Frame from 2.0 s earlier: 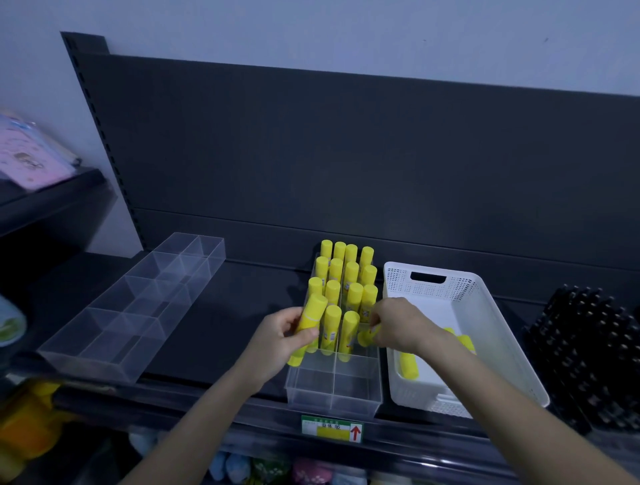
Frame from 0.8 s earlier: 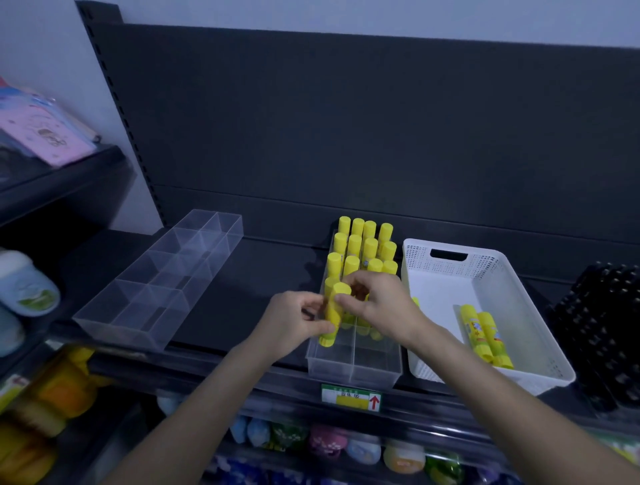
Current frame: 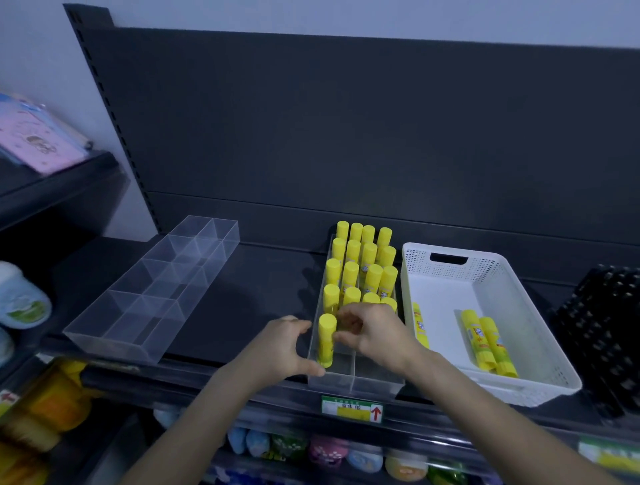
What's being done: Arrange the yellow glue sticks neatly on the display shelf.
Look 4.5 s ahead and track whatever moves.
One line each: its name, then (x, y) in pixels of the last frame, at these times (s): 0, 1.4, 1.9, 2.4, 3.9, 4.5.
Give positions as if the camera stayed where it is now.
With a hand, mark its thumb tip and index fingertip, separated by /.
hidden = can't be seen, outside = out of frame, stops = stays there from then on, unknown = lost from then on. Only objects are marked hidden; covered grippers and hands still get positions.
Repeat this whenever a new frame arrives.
yellow glue stick: (497, 347) (505, 323) (526, 289) (397, 308) (353, 359) (353, 359)
yellow glue stick: (478, 340) (502, 316) (530, 270) (337, 294) (391, 327) (369, 351)
yellow glue stick: (420, 326) (475, 313) (488, 272) (304, 297) (300, 307) (320, 316)
left hand: (328, 367)/(315, 319) (466, 324)/(459, 321) (468, 289)/(472, 275) (315, 307)/(313, 295) (318, 292)/(323, 286) (329, 306)/(332, 304)
right hand: (332, 330)/(331, 317) (476, 332)/(477, 327) (483, 290)/(483, 275) (384, 307)/(390, 298) (389, 311)/(395, 308) (366, 337)/(372, 321)

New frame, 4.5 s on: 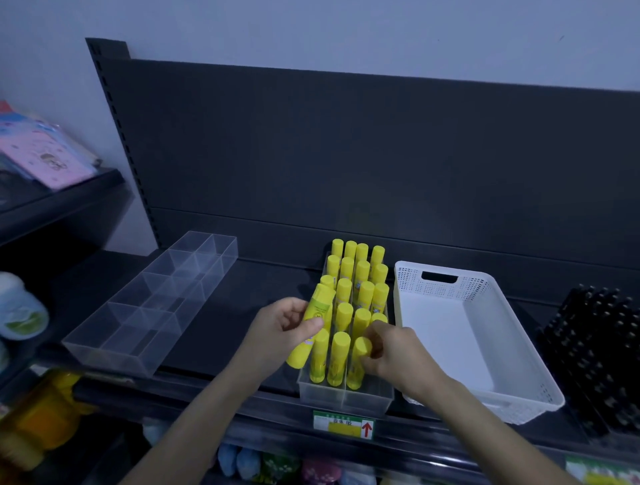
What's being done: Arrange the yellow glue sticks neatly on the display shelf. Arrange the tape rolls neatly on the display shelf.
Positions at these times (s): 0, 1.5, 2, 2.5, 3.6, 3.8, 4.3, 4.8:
yellow glue stick: (358, 363) (361, 365) (363, 363) (361, 363) (371, 366) (371, 366) (371, 366) hidden
yellow glue stick: (311, 326) (393, 347) (382, 366) (382, 368) (392, 366) (392, 366) (392, 366) hidden
white basket with solid bottom: (467, 338) (467, 338) (467, 338) (467, 338) (467, 338) (467, 338) (465, 345) outside
left hand: (321, 319)/(324, 317) (368, 354)/(369, 330) (376, 356)/(376, 338) (372, 358)/(373, 335) (388, 328)/(380, 314) (425, 315)/(417, 311) (417, 321)/(415, 318) outside
right hand: (357, 351)/(363, 336) (390, 343)/(396, 336) (375, 362)/(374, 339) (376, 358)/(376, 334) (412, 349)/(410, 326) (496, 335)/(492, 313) (549, 373)/(519, 357) outside

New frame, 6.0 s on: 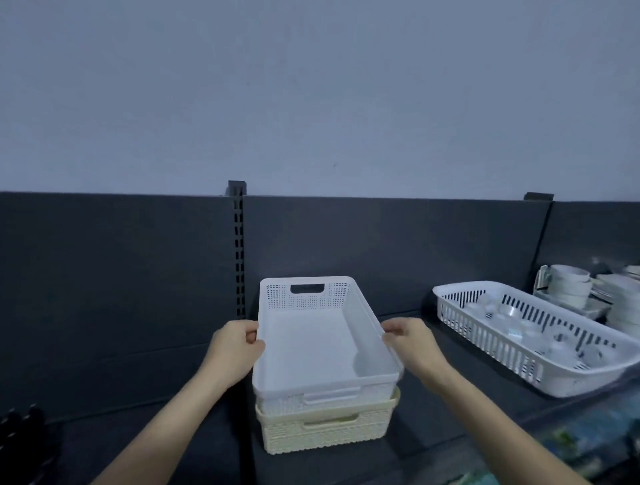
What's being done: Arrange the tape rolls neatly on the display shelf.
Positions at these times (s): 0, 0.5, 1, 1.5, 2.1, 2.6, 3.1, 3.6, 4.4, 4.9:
white basket with solid bottom: (320, 345) (306, 337) (306, 337) (306, 337) (306, 337) (306, 337) hidden hidden hidden hidden
white slotted basket: (530, 335) (530, 335) (521, 341) (517, 346) (549, 358) outside hidden hidden hidden hidden
left hand: (252, 343)/(258, 351) (400, 308)/(389, 302) (514, 324)/(512, 332) (505, 331)/(510, 330) (599, 375)/(595, 365) unknown
right hand: (388, 341)/(377, 345) (474, 318)/(471, 325) (600, 323)/(595, 328) (588, 328)/(575, 324) (612, 319)/(618, 315) (626, 473)/outside unknown

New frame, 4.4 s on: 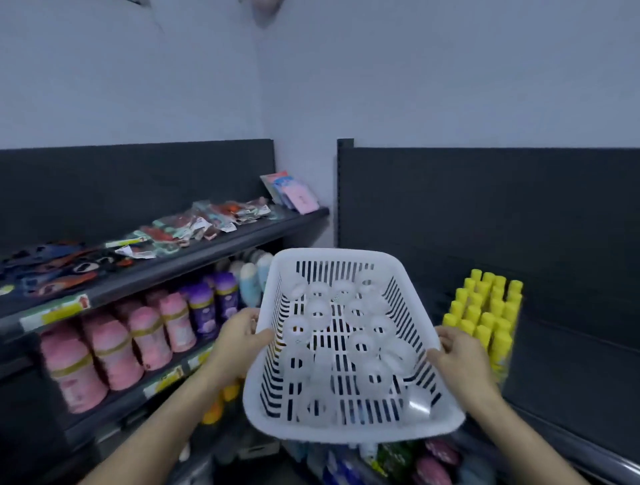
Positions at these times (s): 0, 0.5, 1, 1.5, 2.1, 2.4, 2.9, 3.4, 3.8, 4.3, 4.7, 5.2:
white slotted basket: (348, 345) (369, 294) (383, 281) (381, 284) (381, 251) stops
clear tape roll: hidden hidden hidden hidden hidden hidden hidden (407, 270) (375, 238) (346, 245) (347, 249) (336, 232)
clear tape roll: hidden hidden hidden hidden hidden hidden (375, 241) (374, 224) (334, 196) (311, 199) (313, 200) (317, 202)
clear tape roll: hidden hidden hidden hidden hidden hidden hidden hidden (341, 247) (324, 251) stops
left hand: (271, 330)/(273, 323) (325, 274)/(328, 276) (353, 268)/(352, 272) (358, 273)/(357, 277) (363, 260)/(370, 257) (374, 272)/(374, 276) (388, 292)/(389, 284) (392, 272)/(391, 268) (354, 239)/(352, 238) (334, 244)/(335, 239) stops
right hand: (431, 353)/(420, 338) (439, 308)/(433, 307) (448, 298)/(445, 299) (438, 311)/(435, 306) (417, 288)/(423, 285) (419, 287)/(415, 291) (421, 278)/(422, 281) (420, 279)/(416, 284) (388, 247)/(386, 246) (356, 251)/(356, 256) (363, 247)/(362, 249) (353, 256)/(357, 254)

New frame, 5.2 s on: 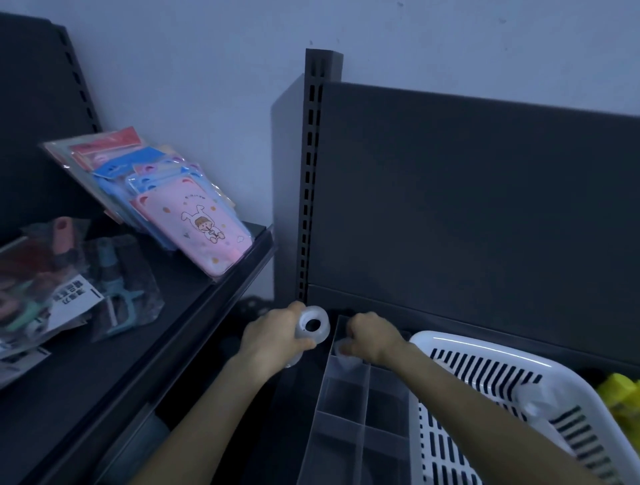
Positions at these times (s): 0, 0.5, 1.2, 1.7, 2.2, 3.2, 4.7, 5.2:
clear tape roll: (313, 325) (316, 327) (356, 331) (347, 345) (339, 352) stops
clear tape roll: (292, 359) (295, 361) (320, 327) (309, 331) (353, 329) (325, 340) stops
clear tape roll: hidden hidden hidden hidden hidden hidden (517, 449) (529, 420)
clear tape roll: hidden hidden hidden hidden hidden hidden (468, 382) (422, 365)
left hand: (315, 335)/(308, 309) (318, 339)/(311, 315) (336, 344)/(326, 306) (321, 348)/(309, 319) (358, 349)/(364, 289) (296, 376)/(295, 377) (480, 400)/(472, 355) (489, 428)/(495, 391)
right hand: (346, 346)/(360, 348) (353, 336)/(360, 348) (363, 336)/(355, 325) (351, 350)/(347, 332) (371, 342)/(354, 322) (376, 355)/(384, 362) (522, 470)/(501, 419) (532, 432)/(523, 385)

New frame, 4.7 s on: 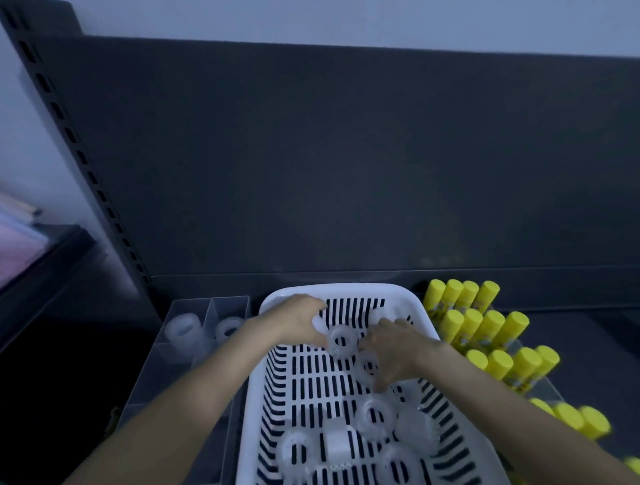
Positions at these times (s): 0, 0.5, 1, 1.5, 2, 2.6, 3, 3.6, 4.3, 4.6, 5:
clear tape roll: (368, 366) (373, 339) (264, 293) (228, 320) stops
clear tape roll: (342, 341) (344, 340) (174, 311) (115, 345) (127, 329) (97, 355) (86, 376) (172, 365) (166, 376) stops
clear tape roll: (319, 324) (264, 322) (192, 320) (134, 352) (153, 334) (161, 361) (170, 378) (174, 389) stops
clear tape roll: (299, 453) (299, 453) (299, 453) (299, 453) (299, 453) (299, 453) (299, 453) (299, 453) (299, 453) (302, 439) hidden
left hand: (331, 336)/(329, 298) (344, 357)/(350, 323) (199, 333)/(188, 285) (145, 363)/(131, 318) (155, 350)/(142, 305) (113, 362)/(119, 323) (115, 391)/(103, 359) (172, 380)/(162, 361) outside/(338, 390) (301, 449)/(309, 414) (345, 469)/(352, 401)
right hand: (369, 382)/(358, 346) (372, 348)/(369, 311) (258, 300)/(262, 271) (227, 328)/(234, 307) (166, 347)/(157, 311) (166, 377)/(171, 342) (176, 379)/(184, 355) (264, 332)/(262, 333) (380, 414)/(371, 373) (372, 436)/(369, 403) (366, 422)/(374, 399)

